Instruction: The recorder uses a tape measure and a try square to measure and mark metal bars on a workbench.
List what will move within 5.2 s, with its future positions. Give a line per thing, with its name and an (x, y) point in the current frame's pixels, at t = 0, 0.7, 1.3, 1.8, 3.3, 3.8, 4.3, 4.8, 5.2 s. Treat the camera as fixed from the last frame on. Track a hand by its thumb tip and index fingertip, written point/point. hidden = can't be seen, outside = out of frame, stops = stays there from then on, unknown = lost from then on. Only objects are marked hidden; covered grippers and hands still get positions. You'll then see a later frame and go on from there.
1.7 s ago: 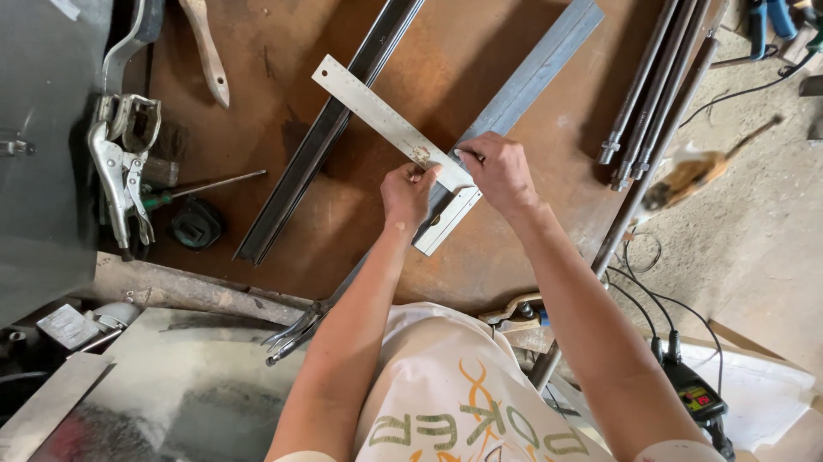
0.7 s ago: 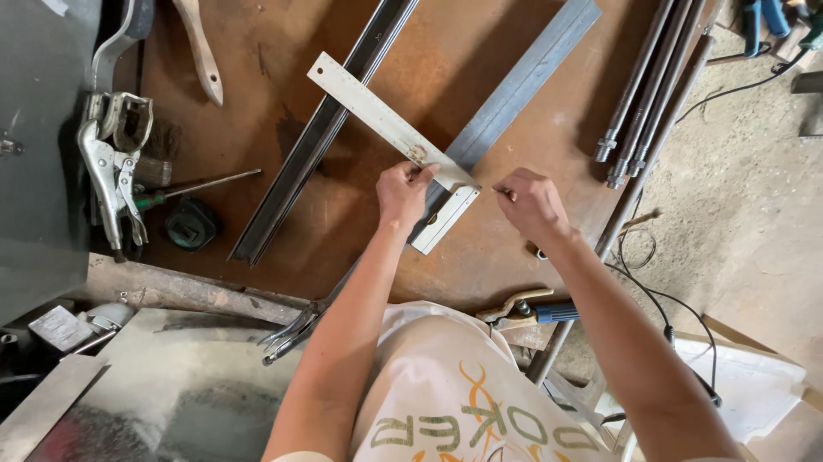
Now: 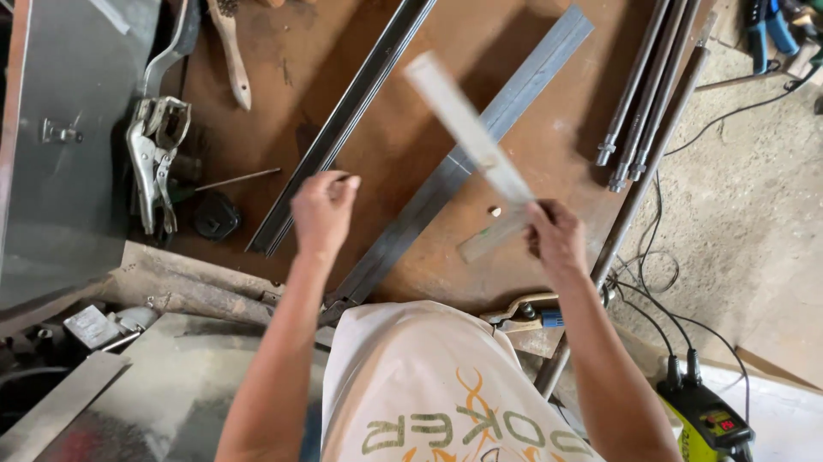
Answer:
white metal try square: (473, 139) (550, 145) (547, 136) (547, 136) (547, 136) (547, 136) (547, 136) (535, 137) (523, 131)
grey steel angle bar: (350, 112) (338, 111) (348, 87) (369, 107) (439, 131) (435, 133) (434, 136) (420, 134) (398, 137)
left hand: (357, 179)/(348, 177) (324, 178)/(294, 161) (303, 164)/(294, 165) (328, 186)/(325, 189) (402, 202)/(375, 207) (403, 199)/(378, 203) (404, 195)/(378, 200) (398, 190)/(375, 195) (396, 184)/(376, 193)
right hand: (524, 212)/(518, 214) (533, 217)/(547, 210) (469, 207)/(473, 201) (450, 181)/(453, 176) (516, 114)/(517, 116) (468, 210)/(471, 210) (506, 208)/(502, 220) (508, 204)/(501, 213) (522, 195)/(514, 203)

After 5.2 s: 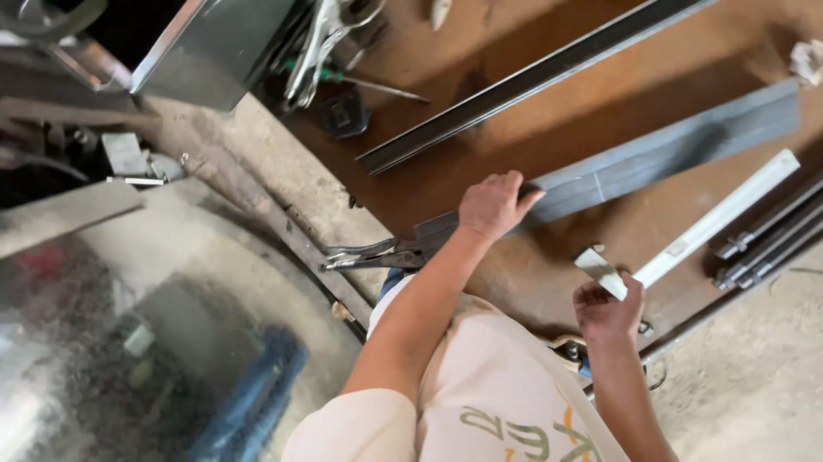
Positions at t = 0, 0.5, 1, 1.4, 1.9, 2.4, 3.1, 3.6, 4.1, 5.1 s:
white metal try square: (707, 226) (687, 201) (690, 202) (601, 172) (622, 159) (633, 158) (619, 163) (626, 161) (632, 161) (615, 151)
grey steel angle bar: (612, 158) (598, 162) (607, 162) (589, 178) (598, 178) (598, 176) (580, 177) (583, 179) stops
left hand: (541, 192)/(513, 187) (536, 194)/(509, 186) (537, 197)/(509, 190) (528, 205)/(515, 189) (528, 205)/(514, 190) (530, 200)/(513, 190) (549, 197)/(517, 191) (551, 198)/(513, 198) (553, 199)/(511, 200) (556, 203)/(515, 202)
right hand: (627, 274)/(612, 276) (609, 271)/(597, 274) (612, 277)/(594, 280) (552, 249)/(539, 262) (565, 230)/(542, 250) (579, 226)/(552, 243) (562, 228)/(539, 248) (569, 229)/(544, 242) (571, 232)/(543, 248) (592, 196)/(597, 187)

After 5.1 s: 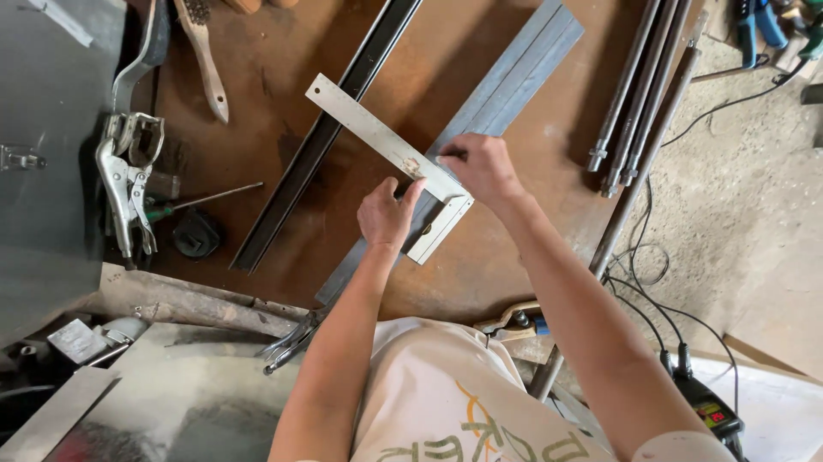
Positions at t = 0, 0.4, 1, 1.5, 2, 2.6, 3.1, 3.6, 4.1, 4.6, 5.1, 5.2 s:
small white chalk piece: (438, 158) (422, 152) (466, 187) (449, 171) (452, 166) (447, 166) (457, 163) (448, 168) (444, 163) hidden hidden hidden
right hand: (444, 160)/(444, 148) (427, 153)/(424, 145) (472, 191)/(472, 183) (454, 175)/(454, 165) (458, 173)/(453, 163) (456, 169)/(447, 161) (459, 168)/(457, 158) (449, 176)/(449, 166) (449, 170)/(444, 157) (443, 168)/(441, 165) (450, 176)/(450, 173) (440, 167)/(440, 166)

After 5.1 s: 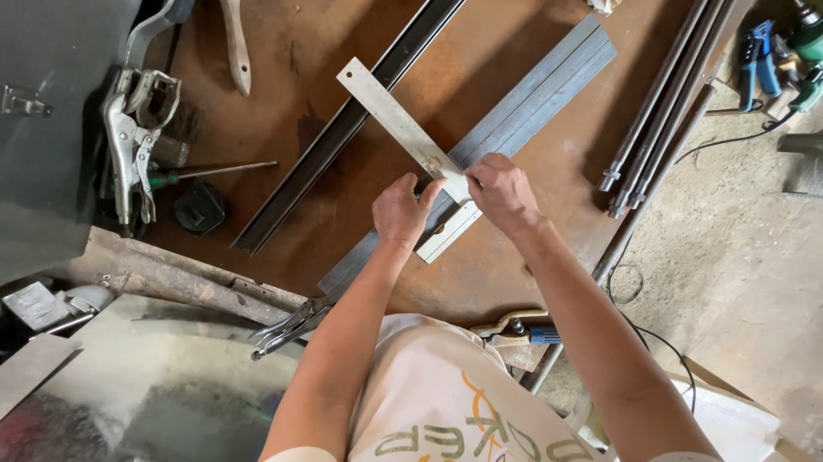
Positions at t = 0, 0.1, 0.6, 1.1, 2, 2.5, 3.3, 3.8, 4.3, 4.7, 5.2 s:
white metal try square: (408, 132) (408, 132) (412, 139) (410, 138) (412, 139) (411, 140) (429, 140) (429, 140) (421, 164) (455, 140) (450, 149)
grey steel angle bar: (459, 149) (459, 149) (458, 152) (456, 152) (457, 154) (457, 155) (427, 136) (288, 269) (239, 294) (289, 188) (341, 77)
small white chalk piece: hidden hidden (474, 158) (465, 163) (477, 173) (460, 171) (558, 199) (553, 215) hidden hidden hidden
left hand: (445, 182)/(412, 200) (445, 183)/(413, 200) (446, 185)/(411, 202) (446, 186)/(415, 200) (445, 184)/(413, 201) (445, 187)/(413, 202) (413, 173)/(388, 169) (287, 291)/(265, 292) (209, 341)/(183, 345) (272, 224)/(243, 222) (334, 107)/(308, 104)
right hand: (470, 179)/(470, 176) (461, 168)/(462, 167) (481, 164)/(482, 155) (471, 168)/(470, 162) (480, 178)/(481, 172) (464, 175)/(463, 169) (562, 205)/(563, 201) (557, 218)/(556, 215) (500, 221)/(521, 226) (489, 205)/(510, 225) (495, 213)/(510, 230)

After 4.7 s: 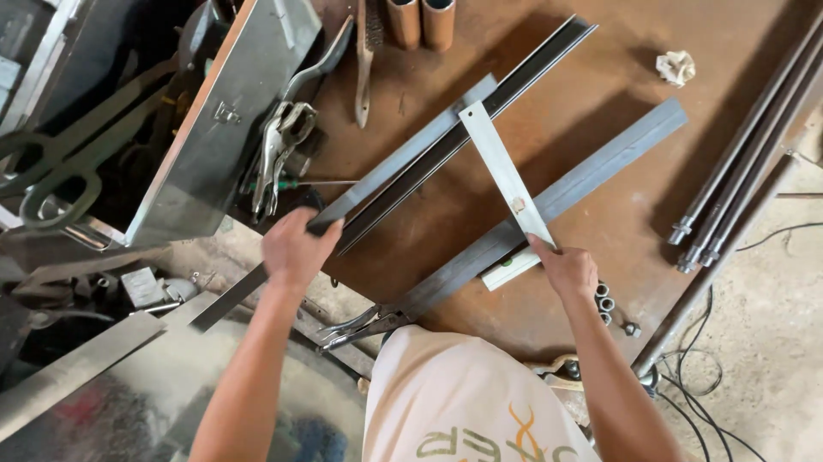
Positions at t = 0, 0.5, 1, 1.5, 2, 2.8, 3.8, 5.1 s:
white metal try square: (507, 178) (501, 185) (507, 176) (506, 179) (508, 178) (492, 173) stops
grey steel angle bar: (350, 200) (421, 112) stops
grey steel angle bar: (457, 136) (457, 136) (484, 117) (490, 131) (563, 179) (568, 180) (510, 188) (576, 174)
left hand: (338, 220)/(314, 214) (406, 135)/(385, 129) (424, 163)/(414, 162) (415, 160)/(406, 167) (497, 212)/(475, 206) (504, 214)/(480, 210) (502, 213)/(483, 213) (504, 214)/(473, 215)
right hand: (530, 242)/(547, 266) (534, 251)/(546, 270) (534, 245)/(538, 265) (533, 247)/(537, 273) (535, 245)/(539, 267) (523, 237)/(530, 262) (526, 232)/(528, 249) (527, 231)/(528, 250)

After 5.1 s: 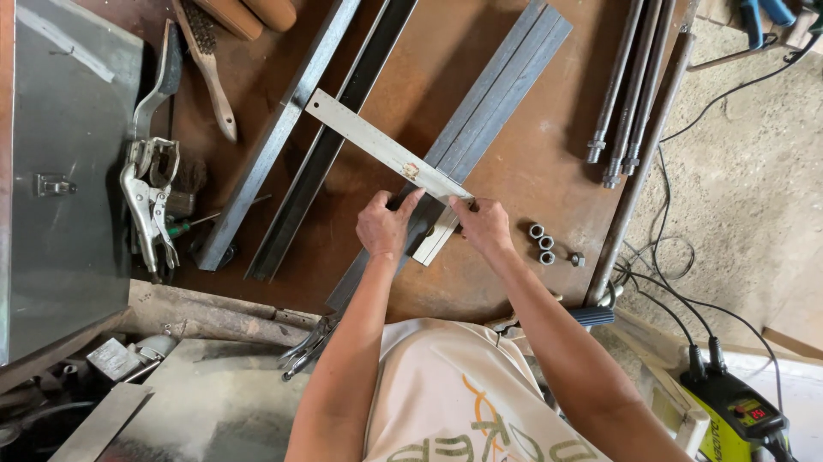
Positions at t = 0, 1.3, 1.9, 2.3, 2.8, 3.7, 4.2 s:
left hand: (420, 191)/(394, 200) (426, 194)/(394, 218) (423, 191)/(401, 203) (425, 192)/(401, 206) stops
right hand: (451, 199)/(462, 215) (446, 181)/(449, 181) (441, 186)/(444, 183) (440, 189)/(442, 189) (449, 171)/(450, 166) (436, 173)/(433, 172) (439, 175)/(435, 172)

